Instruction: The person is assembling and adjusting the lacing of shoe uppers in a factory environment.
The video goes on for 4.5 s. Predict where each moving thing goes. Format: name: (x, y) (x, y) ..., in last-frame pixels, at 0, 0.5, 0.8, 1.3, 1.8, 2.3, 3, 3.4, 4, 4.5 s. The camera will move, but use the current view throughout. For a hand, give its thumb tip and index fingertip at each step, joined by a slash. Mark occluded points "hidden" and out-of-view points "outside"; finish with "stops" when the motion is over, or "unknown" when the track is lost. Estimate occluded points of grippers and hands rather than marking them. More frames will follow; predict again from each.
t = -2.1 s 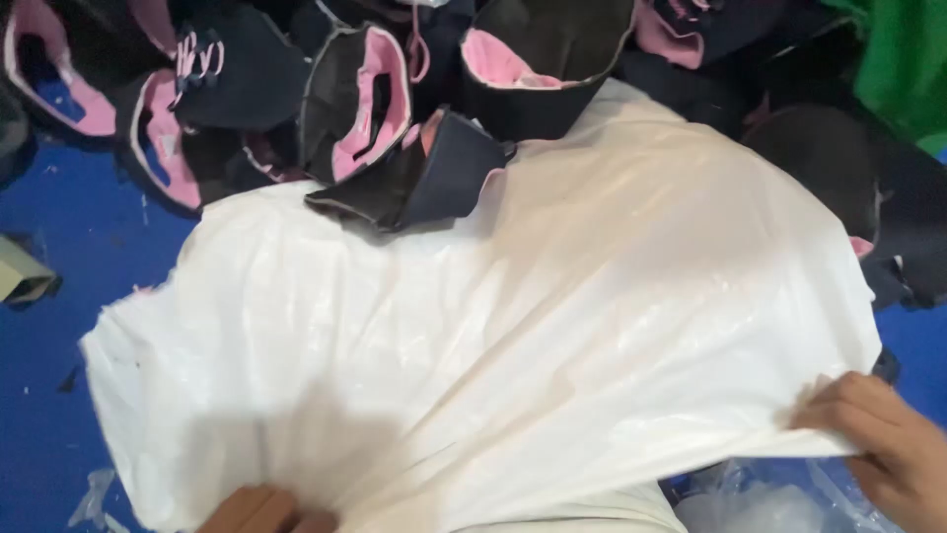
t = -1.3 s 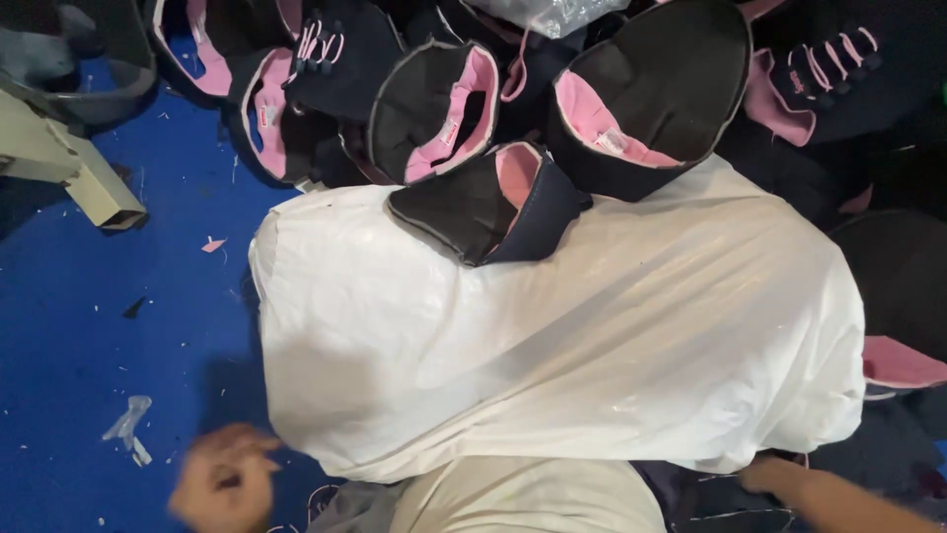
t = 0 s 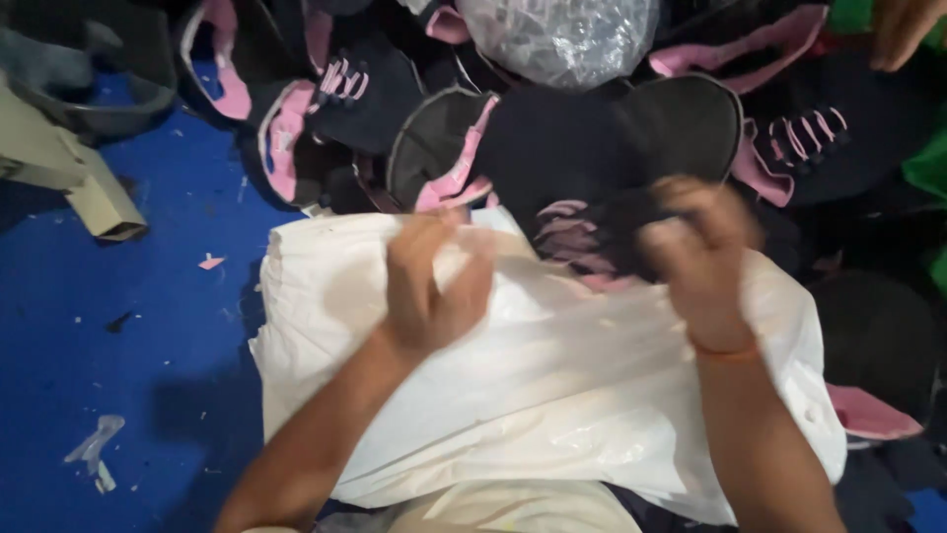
navy shoe upper with pink laces: (574, 185) (578, 273) (581, 254) (567, 283) (581, 242) (598, 248) (586, 253) (576, 256) stops
left hand: (499, 270)/(512, 240) (514, 432)/(534, 415) (475, 377)/(478, 360) (547, 273)/(530, 207) (564, 344)/(574, 327) (541, 331)/(558, 316) (544, 344)/(558, 334) (553, 331)/(558, 318) (534, 324)/(550, 306) (547, 324)/(561, 305)
right hand: (644, 242)/(655, 235) (659, 255)/(653, 252) (675, 253)/(667, 253) (602, 331)/(582, 261) (605, 303)/(605, 266) (614, 312)/(613, 273) (605, 311)/(603, 283) (593, 315)/(592, 287) stops

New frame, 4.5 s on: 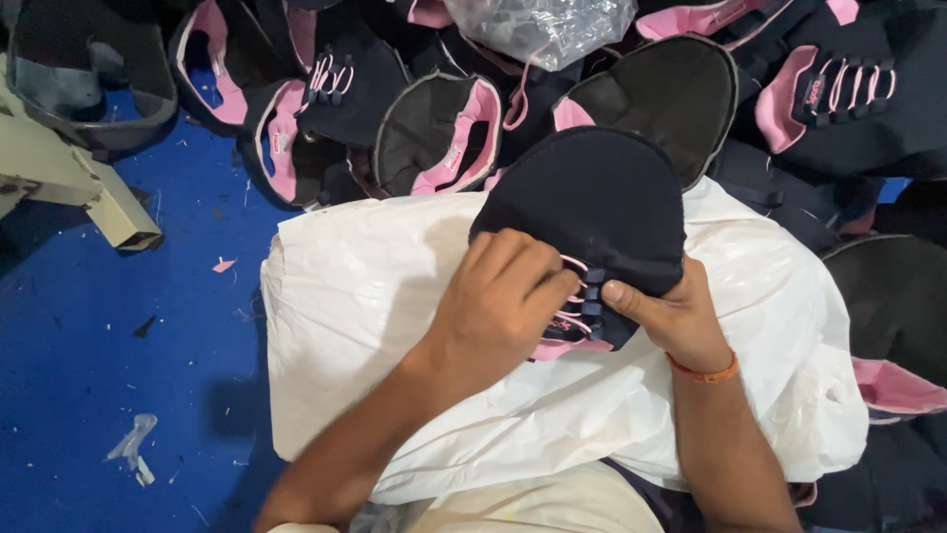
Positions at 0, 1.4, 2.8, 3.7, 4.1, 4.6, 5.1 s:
navy shoe upper with pink laces: (584, 240) (611, 238) (598, 237) (614, 221) (621, 224) (627, 213) (632, 212)
left hand: (561, 298)/(574, 277) (544, 332)/(562, 308) (509, 323)/(518, 305) (534, 294)/(532, 276) (540, 280)/(551, 259) (522, 264)/(531, 247) (527, 289)/(550, 256)
right hand: (608, 289)/(604, 262) (645, 284)/(641, 235) (642, 269)/(636, 229) (648, 272)/(653, 230) (645, 276)/(662, 221) (650, 267)/(663, 217) (659, 263)/(675, 209)

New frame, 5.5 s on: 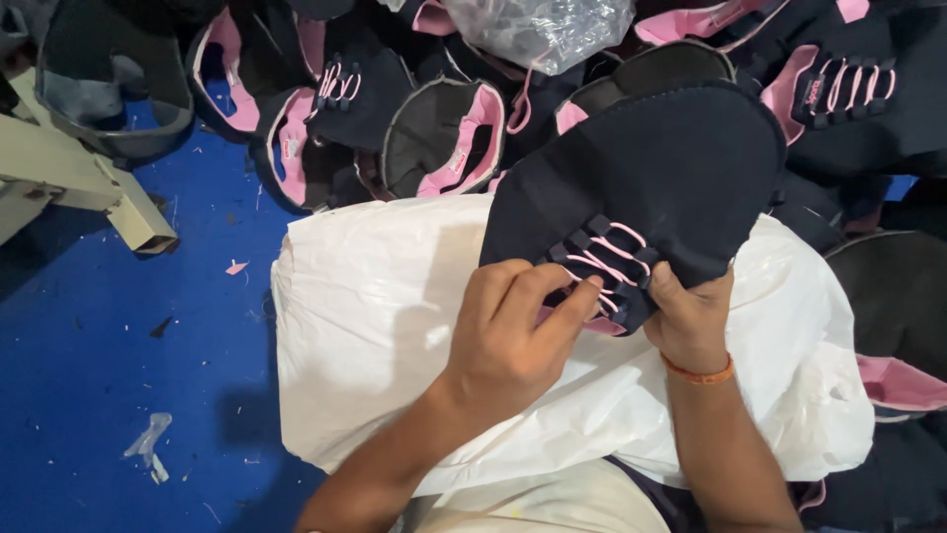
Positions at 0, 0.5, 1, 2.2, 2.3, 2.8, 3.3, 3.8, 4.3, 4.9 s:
navy shoe upper with pink laces: (629, 204) (626, 207) (636, 217) (615, 225) (615, 225) (609, 225) (601, 235) (613, 234) (612, 232) (600, 238)
left hand: (581, 309)/(597, 285) (589, 305)/(601, 275) (573, 281)/(569, 260) (572, 296)/(590, 261) (573, 295)/(588, 264) (569, 280)/(583, 254) (563, 269)/(575, 249) (543, 281)/(539, 273) (560, 287)/(556, 280) (554, 318)/(565, 299)
right hand: (657, 264)/(664, 218) (661, 267)/(651, 240) (664, 273)/(657, 240) (641, 281)/(632, 260) (642, 280)/(632, 254) (634, 283)/(627, 258) (631, 279)/(621, 255) (655, 277)/(648, 237) (647, 282)/(637, 268) (640, 288)/(630, 269)

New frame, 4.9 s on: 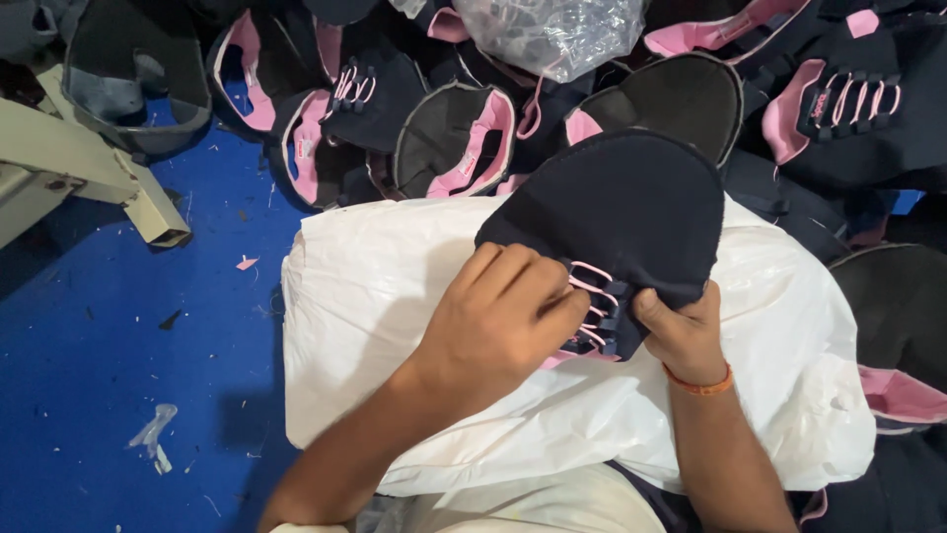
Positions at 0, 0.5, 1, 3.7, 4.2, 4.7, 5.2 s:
navy shoe upper with pink laces: (607, 241) (600, 244) (595, 249) outside outside hidden hidden
navy shoe upper with pink laces: (454, 142) (454, 142) (454, 142) (454, 142) (454, 142) (454, 142) (553, 162)
left hand: (562, 316)/(573, 297) (569, 307)/(585, 280) (562, 311)/(575, 281) unknown
right hand: (644, 294)/(634, 275) (636, 293)/(626, 270) (636, 294)/(624, 267) outside outside (928, 142)/(903, 102) (629, 127)/(550, 141)

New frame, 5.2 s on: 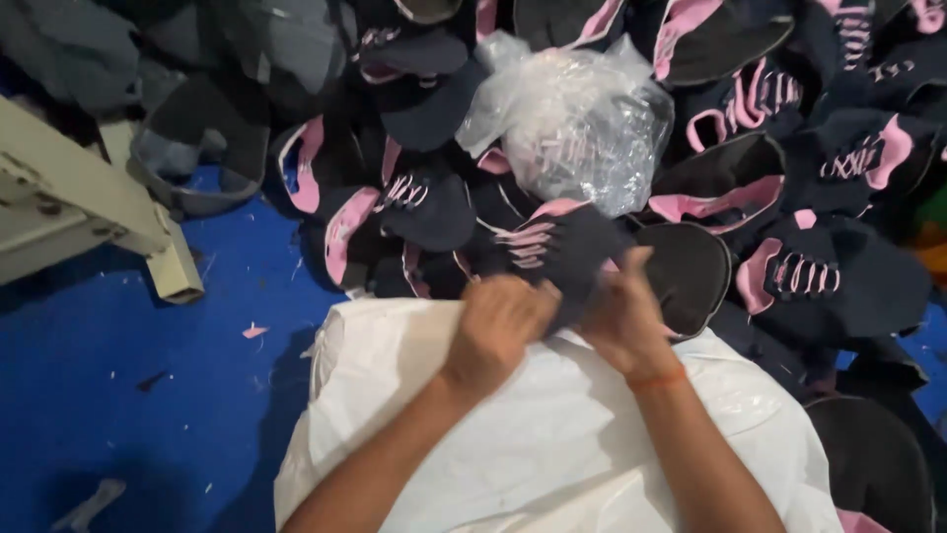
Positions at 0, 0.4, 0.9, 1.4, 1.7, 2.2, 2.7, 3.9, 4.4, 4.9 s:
navy shoe upper with pink laces: (559, 264) (556, 331) (525, 359) (499, 357) (492, 376) (476, 397) (467, 408) (467, 441) (462, 466) (475, 471)
left hand: (537, 321)/(549, 294) (521, 461)/(544, 419) (430, 362)/(412, 319) (442, 374)/(442, 313) (466, 375)/(460, 325) (471, 388)/(470, 344) (461, 394)/(464, 358) (444, 417)/(479, 406) (433, 442)/(487, 388) (459, 458)/(497, 410)
right hand: (636, 253)/(568, 250) (597, 339)/(583, 304) (563, 373)/(556, 323) (577, 362)/(586, 333) (488, 390)/(494, 372) (501, 385)/(501, 377) (523, 410)/(496, 403) (487, 435)/(491, 418) (486, 467)/(492, 452) (507, 474)/(499, 450)

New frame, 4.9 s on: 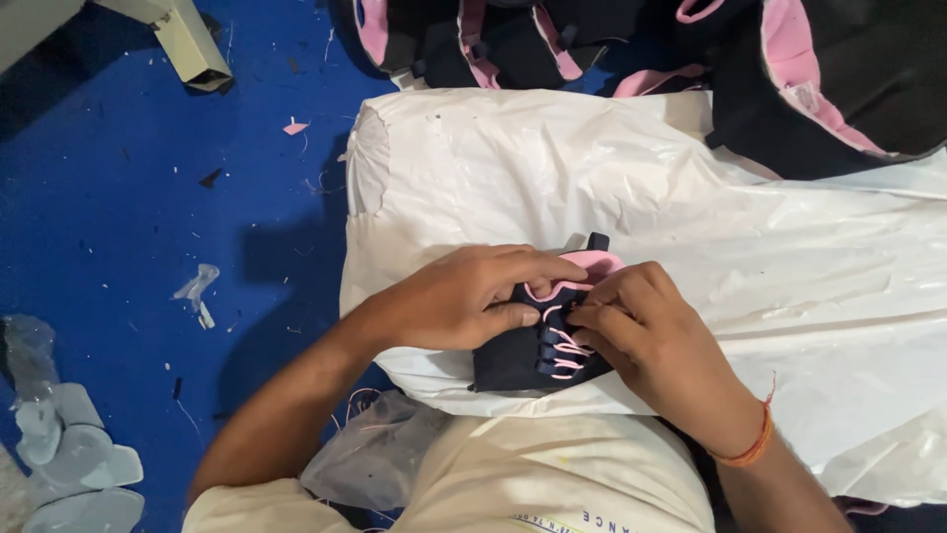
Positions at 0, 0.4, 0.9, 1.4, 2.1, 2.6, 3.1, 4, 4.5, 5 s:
navy shoe upper with pink laces: (547, 326) (558, 328) (560, 320) (572, 328) (576, 326) (573, 334) (586, 334) (597, 325) (588, 327) (575, 325)
left hand: (526, 323)/(582, 272) (546, 337)/(583, 278) (535, 336)/(563, 272) (556, 344)/(587, 287) (557, 350)/(595, 301) (547, 351)/(599, 298) (562, 356)/(595, 304) (609, 357)/(616, 343) (579, 331)/(612, 303) (591, 327)/(624, 309)
right hand: (585, 343)/(578, 319) (590, 357)/(594, 338) (621, 338)/(636, 323) (610, 345)/(621, 325) (615, 331)/(618, 316) (616, 339)/(620, 334) (634, 343)/(649, 318) (635, 337)/(634, 286) (631, 336)/(620, 290) (628, 327)/(622, 287)

